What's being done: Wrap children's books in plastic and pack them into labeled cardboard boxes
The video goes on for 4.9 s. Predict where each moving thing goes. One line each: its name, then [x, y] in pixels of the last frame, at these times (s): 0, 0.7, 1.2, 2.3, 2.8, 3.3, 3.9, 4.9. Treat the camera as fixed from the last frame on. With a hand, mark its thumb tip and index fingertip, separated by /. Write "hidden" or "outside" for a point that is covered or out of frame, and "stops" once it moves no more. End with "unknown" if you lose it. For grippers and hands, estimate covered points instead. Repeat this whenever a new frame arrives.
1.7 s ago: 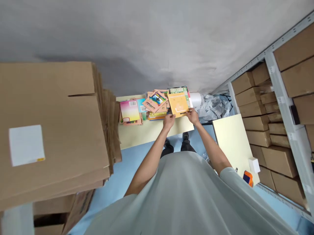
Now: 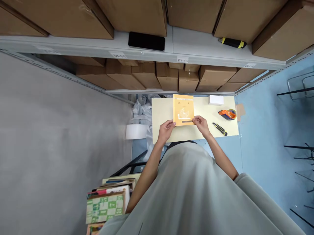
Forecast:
orange children's book: [184, 110] [184, 110] [187, 117] [187, 114] [192, 113] [191, 112] [184, 122] [178, 118]
left hand: [176, 123]/[175, 123] [174, 115]/[173, 112] [191, 118]/[192, 115] [187, 117]/[182, 118] [178, 113]/[175, 116] [184, 116]/[181, 114] [183, 116]/[179, 117] [173, 127]/[169, 121]
right hand: [191, 119]/[193, 119] [193, 117]/[194, 116] [193, 123]/[190, 123] [194, 120]/[195, 112] [199, 114]/[196, 115] [201, 111]/[197, 115] [196, 123]/[191, 123] [184, 119]/[184, 120]

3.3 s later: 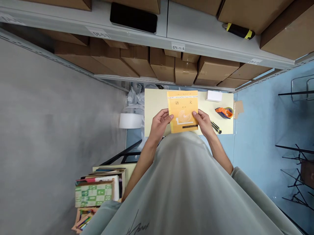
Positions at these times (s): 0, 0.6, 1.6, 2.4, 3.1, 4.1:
orange children's book: [183, 111] [174, 121] [170, 114] [157, 101] stops
left hand: [175, 115]/[173, 111] [173, 115]/[169, 115] [164, 123]/[161, 116] [150, 111]/[152, 104] [135, 133]/[134, 132] [144, 132]/[144, 131]
right hand: [193, 111]/[190, 114] [187, 123]/[182, 123] [177, 116]/[177, 116] unknown

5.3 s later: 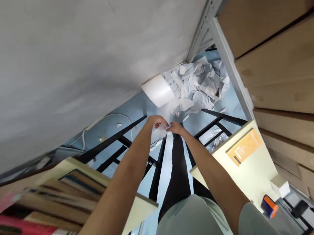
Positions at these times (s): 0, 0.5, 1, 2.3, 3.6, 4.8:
translucent white foam wrap sheet: [164, 129] [171, 139] [183, 154] [237, 186] [235, 181] [221, 168]
right hand: [163, 130]/[167, 126] [171, 140]/[174, 133] [193, 169]/[189, 163] [277, 218]/[274, 217] [277, 217]/[265, 208] [249, 214]/[247, 204]

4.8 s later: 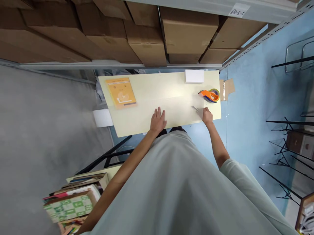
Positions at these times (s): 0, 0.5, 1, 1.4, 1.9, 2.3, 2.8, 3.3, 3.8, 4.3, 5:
orange children's book: [121, 92] [121, 92] [121, 92] [123, 89] [146, 99] [186, 108] [190, 106] [190, 106] [187, 106] [174, 110] [174, 110]
translucent white foam wrap sheet: [164, 113] [162, 114] [158, 115] [158, 115] [158, 115] [158, 115] [158, 115] [160, 112] [157, 114] [153, 114] [152, 114]
left hand: [165, 121]/[164, 111] [156, 118]/[156, 111] [118, 105]/[112, 98] [117, 96]/[115, 94] [141, 104]/[141, 103] [181, 112]/[180, 112] [182, 112]/[183, 109] [183, 111]/[182, 107] [185, 110]/[187, 109] [166, 112]/[167, 112] [164, 111]/[166, 111]
right hand: [206, 116]/[202, 112] [205, 108]/[204, 105] [137, 102]/[137, 100] [132, 103]/[134, 98] [157, 101]/[160, 101] [195, 110]/[194, 110] [198, 109]/[197, 109] [197, 106]/[198, 106] [190, 107]/[192, 107] [181, 109]/[181, 107] [180, 109]/[183, 108]

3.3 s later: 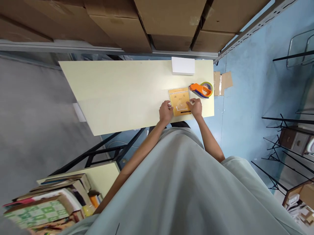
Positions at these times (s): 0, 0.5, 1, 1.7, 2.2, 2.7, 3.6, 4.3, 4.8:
orange children's book: [180, 102] [174, 103] [160, 106] [161, 106] [153, 109] [140, 109] [141, 111] [114, 115] [118, 115]
translucent white foam wrap sheet: [145, 108] [141, 110] [138, 110] [137, 110] [132, 113] [125, 114] [130, 114] [119, 116] [121, 115]
left hand: [172, 108]/[171, 103] [173, 107]/[175, 106] [151, 108]/[153, 108] [150, 107]/[152, 107] [150, 108]/[153, 107] [133, 116]/[138, 114] [133, 117]/[137, 112] [109, 119]/[116, 118] unknown
right hand: [188, 103]/[189, 102] [178, 103]/[180, 104] [169, 106]/[169, 103] [167, 105]/[171, 105] [154, 110]/[157, 110] [132, 113]/[135, 111] [146, 111]/[149, 113] [111, 119]/[117, 114] [126, 113]/[132, 109]

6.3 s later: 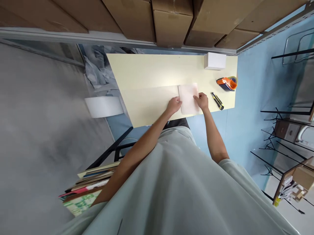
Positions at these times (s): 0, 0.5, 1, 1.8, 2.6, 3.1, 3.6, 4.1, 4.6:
orange children's book: [189, 99] [178, 97] [169, 102] stops
translucent white foam wrap sheet: [174, 101] [167, 101] [164, 103] [159, 103] stops
black and yellow utility knife: [217, 101] [217, 101] [217, 101] [170, 100] [156, 96] [155, 95] [155, 95] [156, 105] [164, 123]
left hand: [181, 103]/[182, 101] [178, 103]/[179, 102] [162, 101]/[161, 101] [149, 93]/[148, 95] [150, 88]/[144, 92] stops
right hand: [194, 96]/[197, 97] [178, 99]/[179, 98] [193, 100]/[192, 96] [173, 106]/[174, 99] [160, 103]/[160, 99] [160, 102]/[159, 97] [160, 101]/[159, 97] [162, 110]/[161, 107] [170, 128]/[167, 123]

